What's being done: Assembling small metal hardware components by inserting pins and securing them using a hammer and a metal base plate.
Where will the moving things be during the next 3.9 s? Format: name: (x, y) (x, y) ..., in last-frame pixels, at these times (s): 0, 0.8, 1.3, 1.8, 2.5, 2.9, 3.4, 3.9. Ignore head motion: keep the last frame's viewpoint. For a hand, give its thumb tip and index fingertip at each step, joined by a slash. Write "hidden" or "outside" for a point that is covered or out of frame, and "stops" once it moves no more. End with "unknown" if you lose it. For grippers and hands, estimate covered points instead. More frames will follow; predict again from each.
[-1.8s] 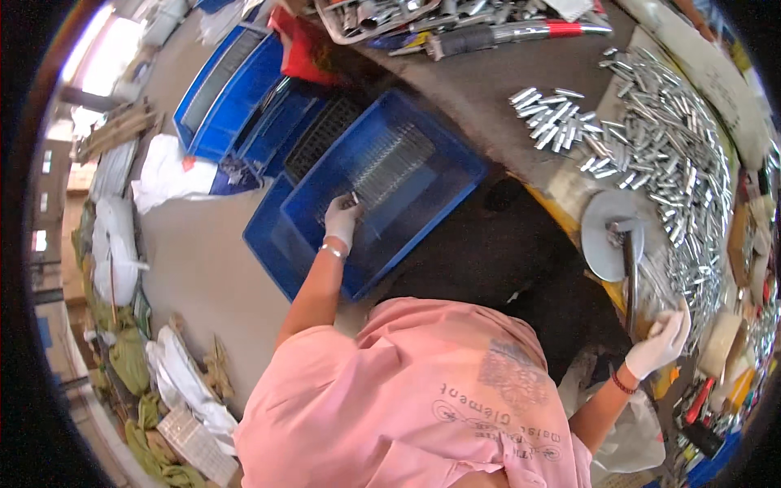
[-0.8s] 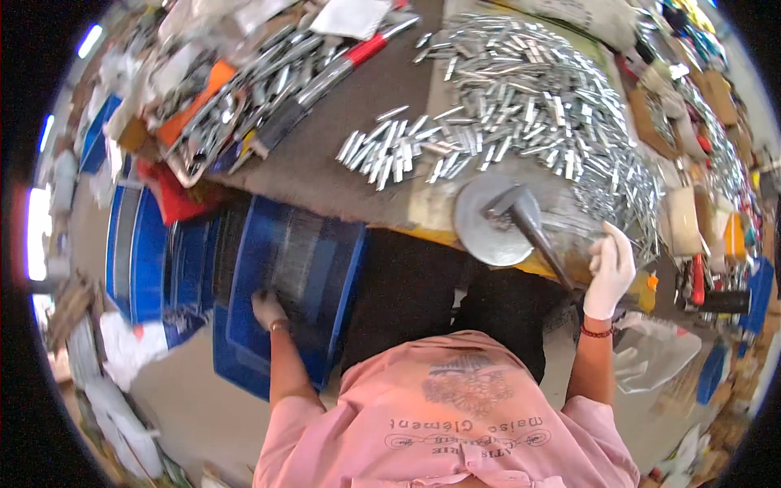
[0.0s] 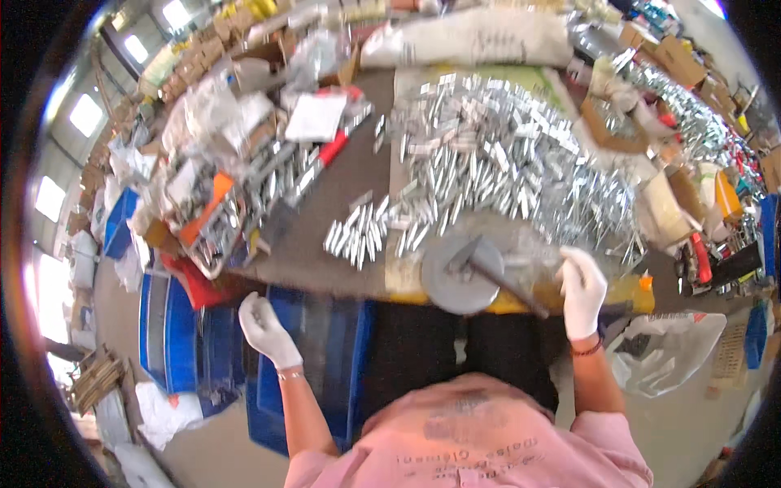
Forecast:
silver metal sleeve: hidden (378, 223) (386, 241) (340, 252) (445, 284) (443, 290) (439, 290) (444, 288)
thin metal rod: hidden hidden hidden (638, 255) (595, 236) (477, 296) (470, 293) (469, 291)
left hand: (269, 302)/(261, 296) (389, 231)/(380, 226) (391, 246)/(387, 242) (332, 259)/(347, 234) (441, 286)/(445, 279) (437, 295)/(436, 286) (436, 298)/(440, 284) (443, 295)/(442, 284)
right hand: (568, 264)/(562, 251) (557, 262)/(554, 251) (555, 266)/(553, 256) (643, 259)/(642, 257) (600, 246)/(602, 245) (499, 301)/(499, 299) (492, 298)/(491, 298) (486, 293)/(487, 294)

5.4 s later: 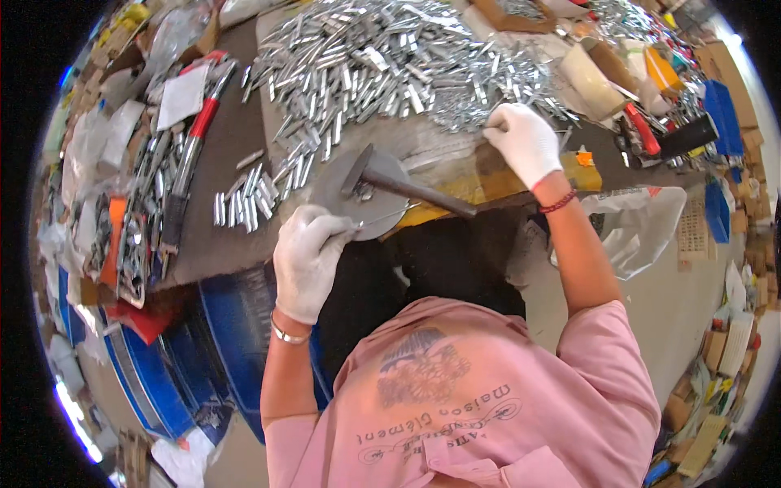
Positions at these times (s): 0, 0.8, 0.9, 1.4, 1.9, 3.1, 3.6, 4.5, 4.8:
hammer with dark handle: (403, 188) (403, 188) (403, 188) (396, 183) (391, 179) (397, 168) stops
silver metal sleeve: (349, 228) (350, 225) (351, 224) (353, 224) (353, 223) (275, 294) (270, 352) hidden hidden
thin metal rod: (388, 216) (373, 221) (373, 220) (393, 214) (387, 210) (311, 307) (291, 358) hidden hidden
silver metal sleeve: hidden hidden hidden hidden hidden hidden hidden (234, 193) (213, 223)
left hand: (348, 235)/(346, 229) (351, 235)/(347, 228) (351, 234)/(348, 227) (350, 232)/(345, 227) (349, 232)/(346, 226) (286, 302)/(272, 290) (275, 348)/(266, 348) (228, 203)/(228, 181) (218, 231)/(216, 215)
right hand: (486, 132)/(491, 130) (373, 220)/(373, 217) (375, 222)/(374, 217) (436, 213)/(405, 185) (419, 205)/(387, 174) (437, 203)/(415, 177) (446, 166)/(432, 150) (455, 194)/(436, 183) (491, 196)/(481, 185)

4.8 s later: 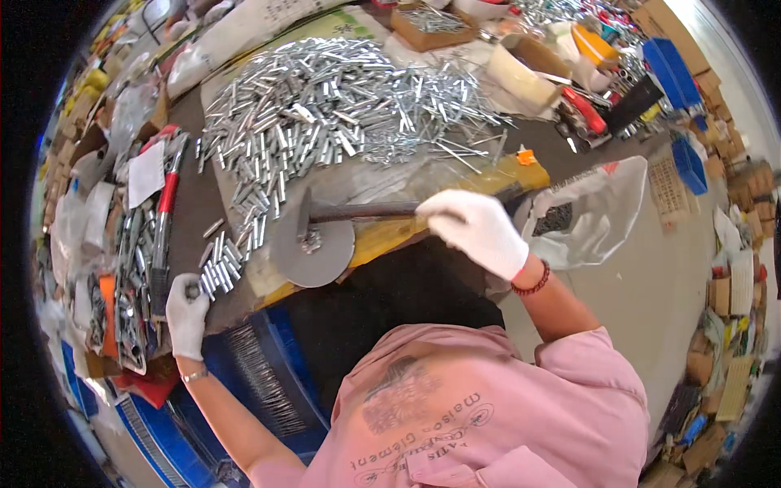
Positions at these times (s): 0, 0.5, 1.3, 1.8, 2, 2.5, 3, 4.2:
silver metal sleeve: (195, 289) (297, 277) (310, 262) (316, 273) (307, 278) (311, 276) (312, 270) (313, 269)
left hand: (201, 295)/(197, 281) (296, 285)/(291, 271) (310, 270)/(306, 263) (312, 280)/(311, 274) (308, 284)/(304, 279) (313, 280)/(311, 276) stops
right hand: (435, 220)/(424, 211) (463, 164)/(453, 144) (356, 244)/(357, 245) (348, 255)/(349, 256) (351, 251)/(352, 243) (417, 160)/(424, 159) (419, 167)/(423, 158) (324, 258)/(326, 255)

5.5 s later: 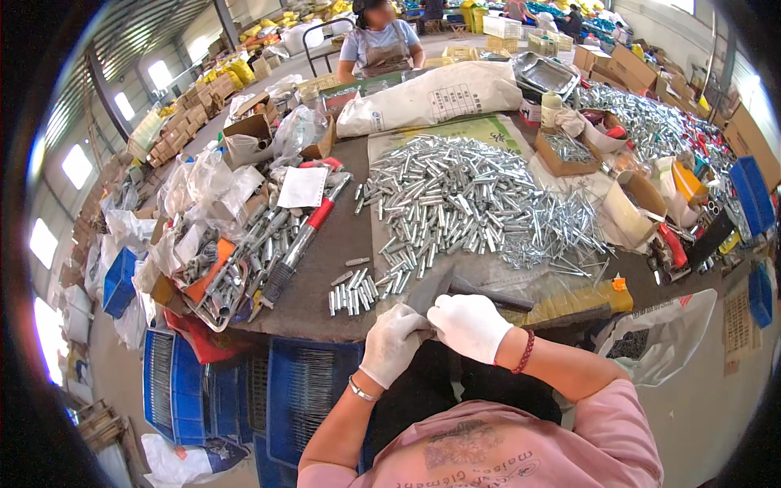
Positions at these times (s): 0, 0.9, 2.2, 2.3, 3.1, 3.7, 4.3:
silver metal sleeve: (426, 327) (426, 326) (437, 326) (436, 326) (315, 430) hidden hidden
thin metal rod: hidden hidden (453, 351) (452, 351) (332, 439) hidden hidden
left hand: (426, 333)/(427, 328) (427, 327)/(424, 325) (430, 347)/(417, 319) (432, 347)/(417, 318) (320, 426)/(310, 424) (312, 415)/(303, 417) (348, 313)/(331, 287)
right hand: (439, 332)/(443, 326) (488, 316)/(473, 288) (460, 368)/(458, 360) (459, 369)/(457, 360) (502, 297)/(494, 283) (508, 298)/(500, 286) (492, 314)/(481, 305)

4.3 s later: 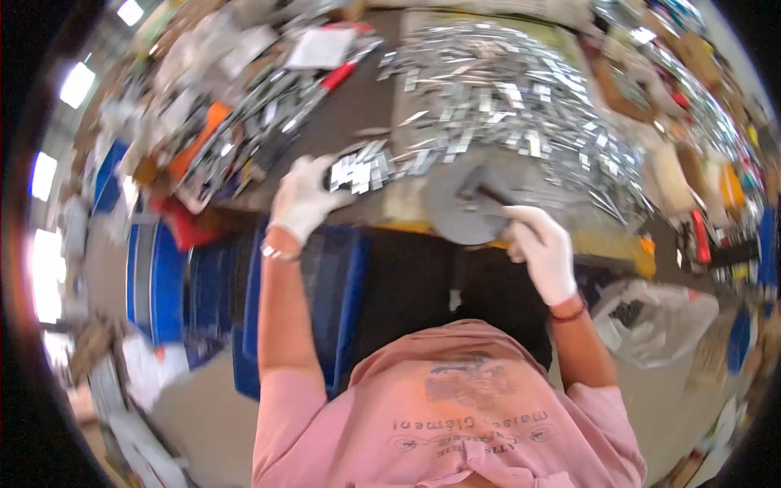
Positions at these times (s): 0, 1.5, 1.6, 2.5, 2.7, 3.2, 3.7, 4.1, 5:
hammer with dark handle: (495, 195) (495, 195) (495, 195) (495, 195) (495, 195) (495, 195) (495, 195) (495, 195) (486, 213)
silver metal sleeve: (334, 177) (441, 219) (442, 219) (441, 222) (437, 226) (441, 225) (444, 225) (431, 230) (437, 231)
left hand: (346, 195)/(330, 163) (437, 226)/(438, 219) (438, 226)/(439, 219) (439, 228)/(441, 222) (435, 230)/(433, 226) (434, 229)/(438, 224) (439, 234)/(439, 227) (429, 232)/(432, 228) (432, 236)/(434, 231)
right hand: (514, 227)/(503, 213) (489, 230)/(490, 230) (488, 229)/(489, 229) (557, 182)/(556, 184) (546, 183)/(545, 185) (484, 211)/(485, 206) (465, 227)/(464, 223) (453, 234)/(460, 235) (498, 232)/(490, 197)

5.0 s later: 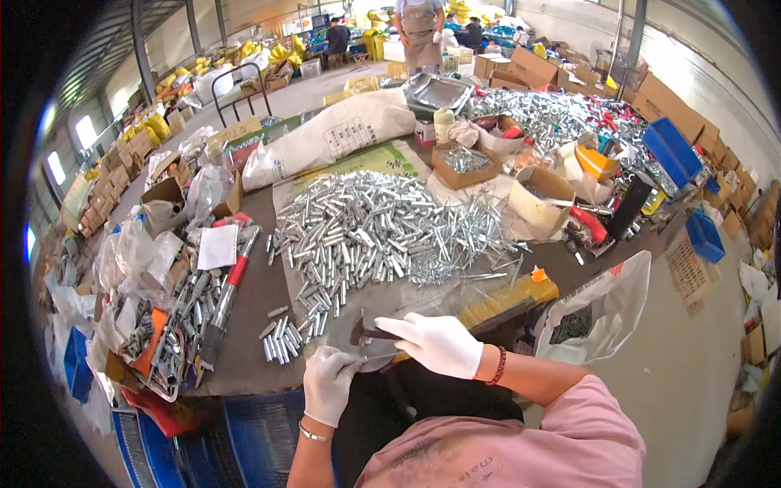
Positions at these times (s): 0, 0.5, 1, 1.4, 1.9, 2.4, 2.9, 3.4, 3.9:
silver metal sleeve: (359, 360) (364, 353) (360, 357) (365, 351) (328, 370) (295, 484) hidden hidden hidden
thin metal rod: (382, 356) (393, 347) (386, 345) (387, 370) (358, 396) outside hidden hidden hidden
left hand: (357, 365)/(355, 361) (365, 358)/(360, 354) (360, 363)/(357, 356) (357, 368)/(347, 350) (339, 386)/(314, 366) (295, 479)/(288, 483) (284, 476)/(282, 481) (260, 365)/(246, 352) (271, 321)/(268, 314)
right hand: (401, 342)/(382, 320) (414, 348)/(386, 333) (400, 332)/(386, 315) (400, 382)/(397, 377) (400, 380)/(381, 358) (425, 310)/(413, 297) (423, 331)/(410, 320) (410, 330)/(398, 323) (413, 339)/(402, 330)

